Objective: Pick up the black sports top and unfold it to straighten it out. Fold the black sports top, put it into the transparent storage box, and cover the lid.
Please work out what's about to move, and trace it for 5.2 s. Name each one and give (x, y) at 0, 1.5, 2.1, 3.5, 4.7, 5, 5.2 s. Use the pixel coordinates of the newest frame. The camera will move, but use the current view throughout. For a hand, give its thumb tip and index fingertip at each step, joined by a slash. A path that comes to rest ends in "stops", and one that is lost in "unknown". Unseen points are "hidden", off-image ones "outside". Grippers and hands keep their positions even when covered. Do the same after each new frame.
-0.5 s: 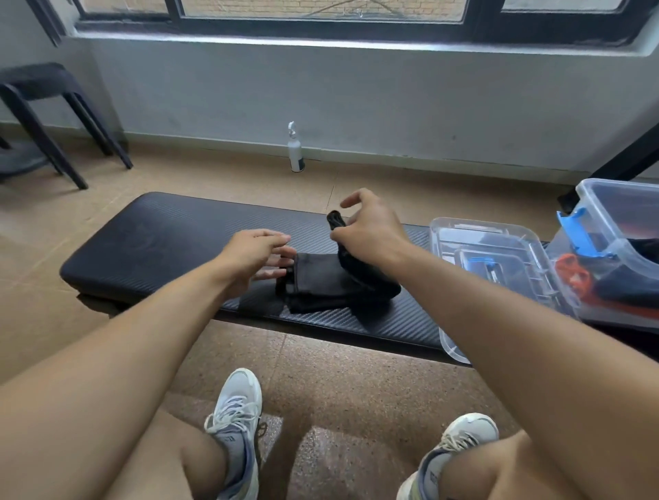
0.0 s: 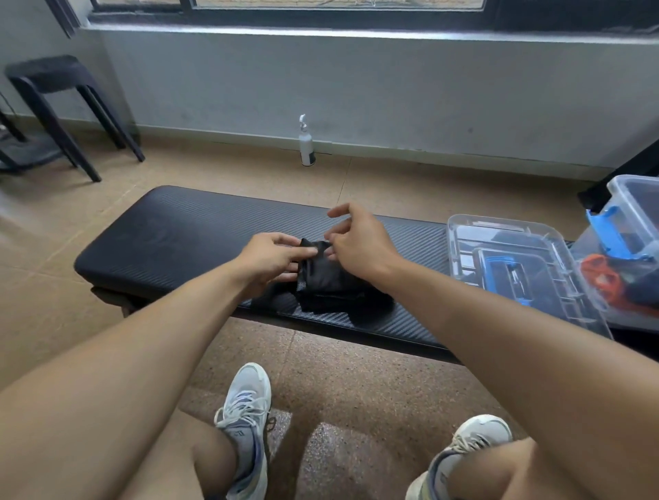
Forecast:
black sports top: (332, 278) (506, 238) outside outside stops
clear lid with blue handle: (520, 274) (520, 274) (520, 274) (523, 291) outside outside outside
left hand: (316, 251)/(305, 248) (451, 196)/(432, 191) outside (454, 250)/(454, 234) (624, 224)/(583, 179) outside/(629, 192) outside/(605, 200)
right hand: (335, 236)/(330, 216) (453, 278)/(440, 245) outside (480, 372)/(499, 338) outside outside outside

